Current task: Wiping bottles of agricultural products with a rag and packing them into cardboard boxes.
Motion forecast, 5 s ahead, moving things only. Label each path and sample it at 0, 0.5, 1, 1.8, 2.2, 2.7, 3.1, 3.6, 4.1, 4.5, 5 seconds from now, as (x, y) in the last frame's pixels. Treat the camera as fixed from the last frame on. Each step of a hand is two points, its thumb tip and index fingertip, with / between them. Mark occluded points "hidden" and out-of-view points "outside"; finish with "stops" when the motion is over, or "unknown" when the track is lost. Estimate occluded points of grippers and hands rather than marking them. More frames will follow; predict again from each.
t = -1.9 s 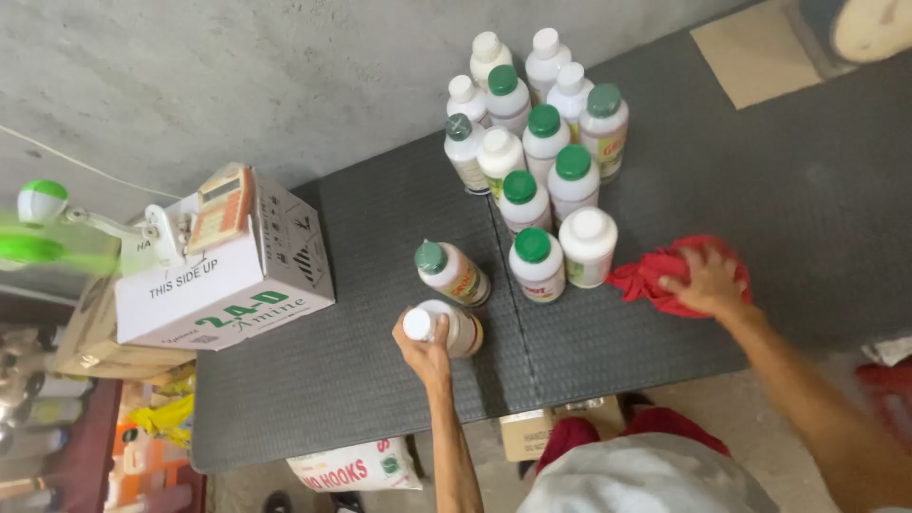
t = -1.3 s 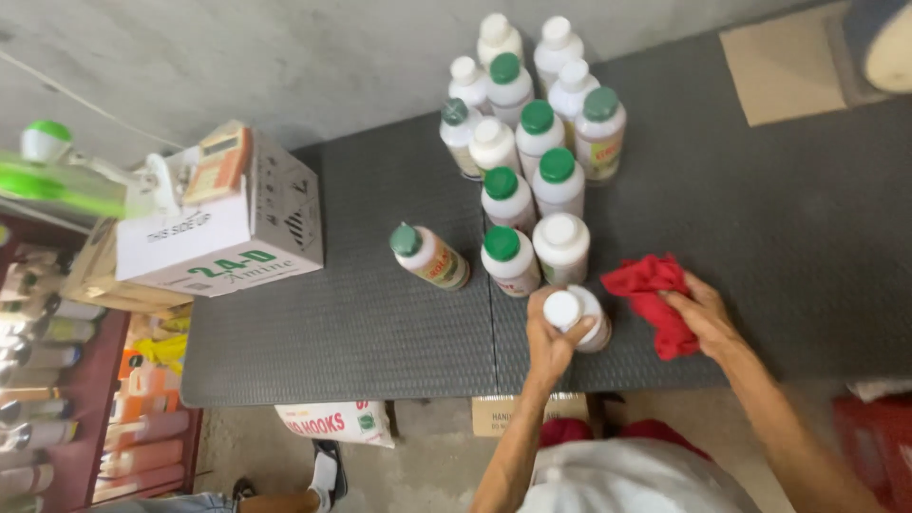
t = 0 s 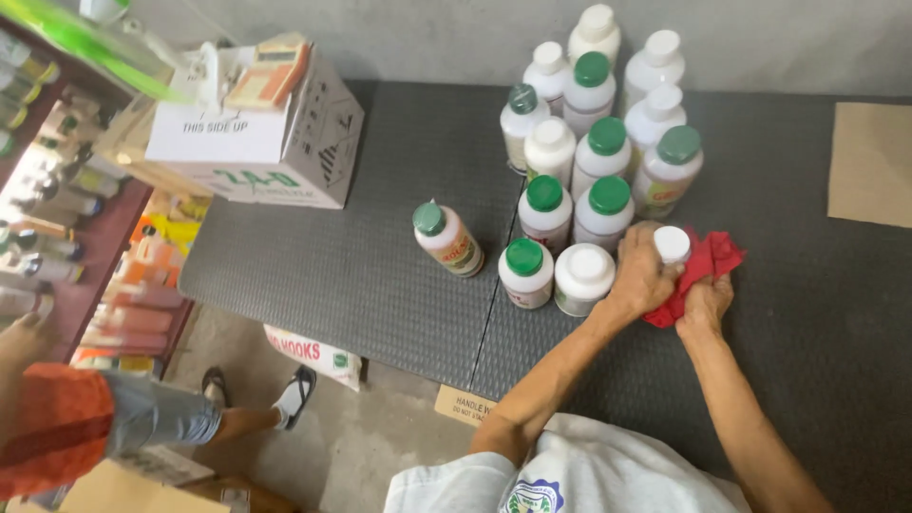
red rag: (701, 268) (650, 341) (527, 321) (546, 330) (583, 339) (664, 331) stops
white bottle with bright green cap: (526, 272) (516, 272) (478, 342) (483, 366) (495, 360) (521, 346) (534, 377) outside outside outside outside
left hand: (678, 266)/(662, 229) (526, 252)/(506, 239) (490, 345)/(485, 324) (478, 374)/(469, 336) (497, 341)/(483, 311) (520, 376)/(516, 315) (523, 357)/(552, 359) (677, 450)/(700, 447) unknown
right hand: (704, 256)/(707, 244) (673, 329)/(673, 312) (521, 341)/(526, 326) (532, 326)/(524, 326) (585, 339)/(595, 336) (499, 358)/(535, 320) (507, 408)/(550, 383) outside outside outside outside

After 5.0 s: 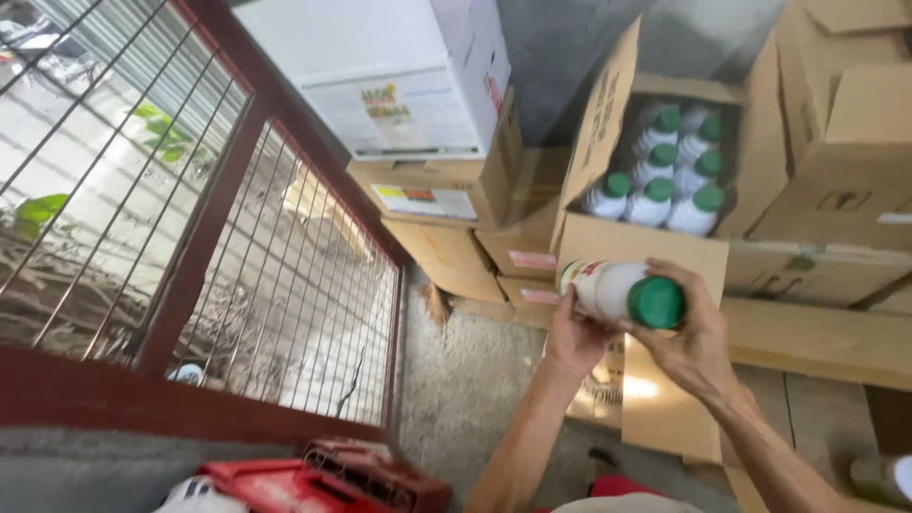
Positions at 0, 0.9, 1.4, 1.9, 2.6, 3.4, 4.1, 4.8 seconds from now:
white bottle with bright green cap: (620, 294) (622, 129) (631, 140) (618, 126) hidden hidden hidden hidden
left hand: (563, 287)/(595, 280) (576, 172)/(569, 161) (575, 178)/(571, 167) (588, 247)/(564, 215) (421, 506)/(377, 491) outside outside unknown
right hand: (618, 328)/(644, 271) (612, 135)/(640, 113) (611, 158)/(636, 132) (579, 214)/(589, 172) outside/(366, 490) outside outside unknown

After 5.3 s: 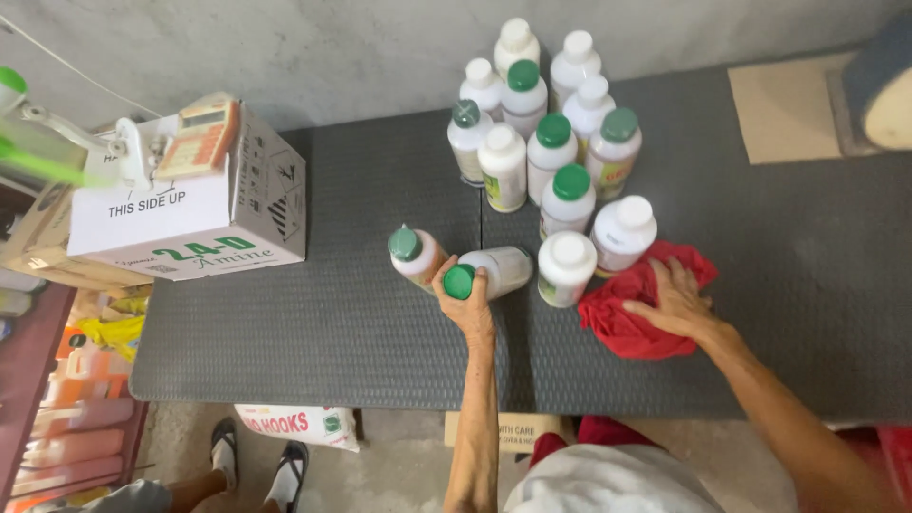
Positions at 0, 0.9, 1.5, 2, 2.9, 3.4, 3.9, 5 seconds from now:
red rag: (644, 304) (627, 336) (644, 339) (659, 349) (640, 324) (646, 335) (709, 305) (709, 305)
white bottle with bright green cap: (487, 274) (621, 342) (624, 357) (616, 346) (613, 333) (617, 337) (643, 324) outside
left hand: (481, 270)/(453, 260) (622, 352)/(604, 319) (623, 378)/(618, 332) (627, 348)/(590, 317) (625, 347)/(593, 309) (623, 331)/(591, 302) (669, 348)/(645, 306) (764, 460)/(792, 492)
right hand: (627, 309)/(651, 262) (632, 338)/(636, 313) (621, 309)/(615, 305) (671, 328)/(670, 324) (649, 311)/(641, 299) (646, 304)/(640, 308) (653, 335)/(669, 288) outside

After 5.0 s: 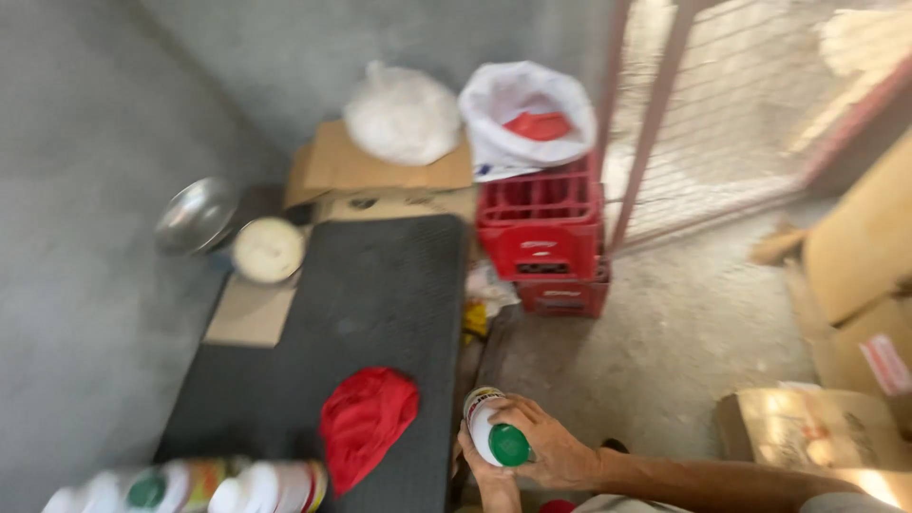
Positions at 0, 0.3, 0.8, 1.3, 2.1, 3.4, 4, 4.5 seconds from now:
white bottle with bright green cap: (494, 427) (595, 358) (757, 314) outside outside outside outside outside
left hand: (461, 427)/(489, 406) (555, 351)/(584, 349) (711, 293)/(743, 312) outside outside outside outside outside
right hand: (503, 476)/(493, 426) (601, 390)/(604, 343) (742, 324)/(804, 298) outside outside outside outside outside

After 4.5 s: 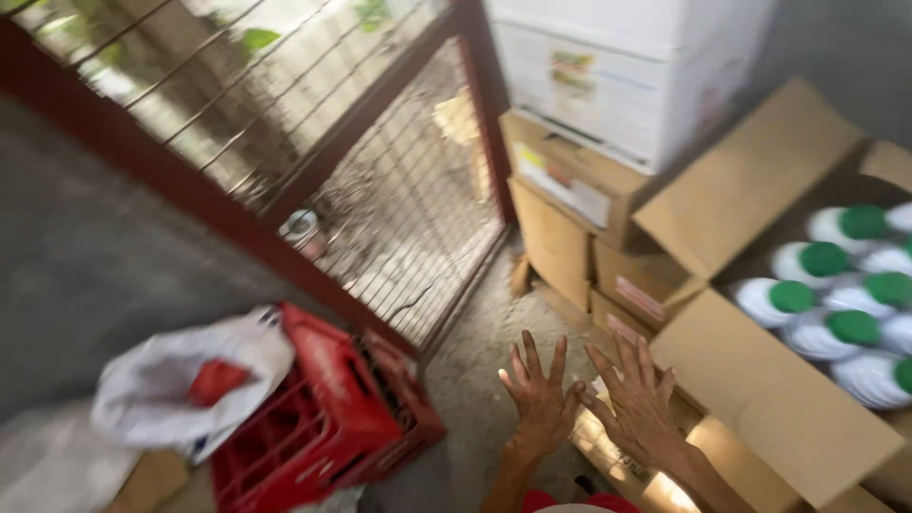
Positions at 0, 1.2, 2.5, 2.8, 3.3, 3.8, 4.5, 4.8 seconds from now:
left hand: (583, 383)/(562, 341) outside outside outside outside outside unknown
right hand: (581, 399)/(588, 345) outside outside outside outside outside outside outside

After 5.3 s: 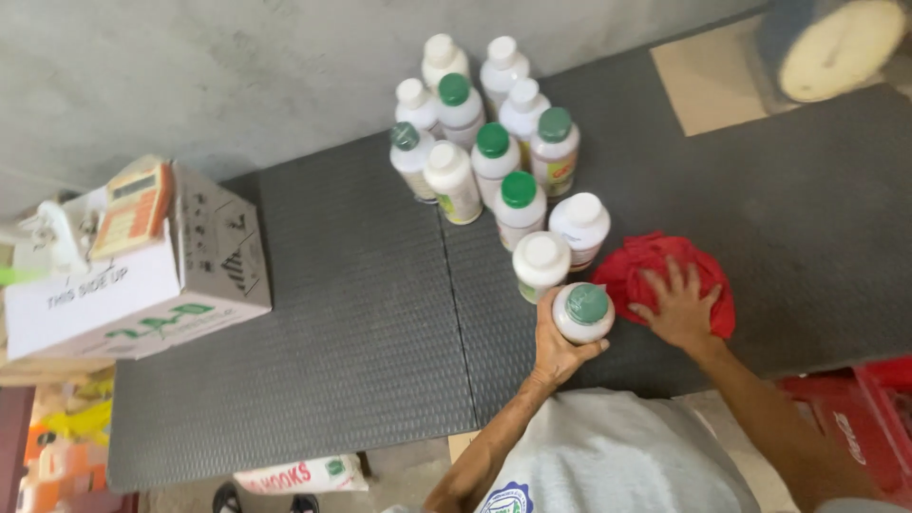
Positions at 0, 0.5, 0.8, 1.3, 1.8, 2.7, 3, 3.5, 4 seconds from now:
red rag: (665, 285) (682, 304) (641, 320) (637, 365) (575, 316) hidden hidden (786, 280) (750, 307)
bottle with grey-green cap and orange label: (583, 312) (630, 309) (615, 308) (634, 304) (564, 345) hidden hidden (751, 309) (745, 302)
left hand: (607, 344)/(564, 287) (650, 346)/(619, 280) (640, 340)/(610, 284) (673, 323)/(632, 265) (581, 372)/(566, 334) unknown
right hand: (637, 299)/(646, 263) (683, 298)/(678, 273) (612, 288)/(611, 265) (650, 319)/(643, 309) (595, 318)/(587, 306) unknown

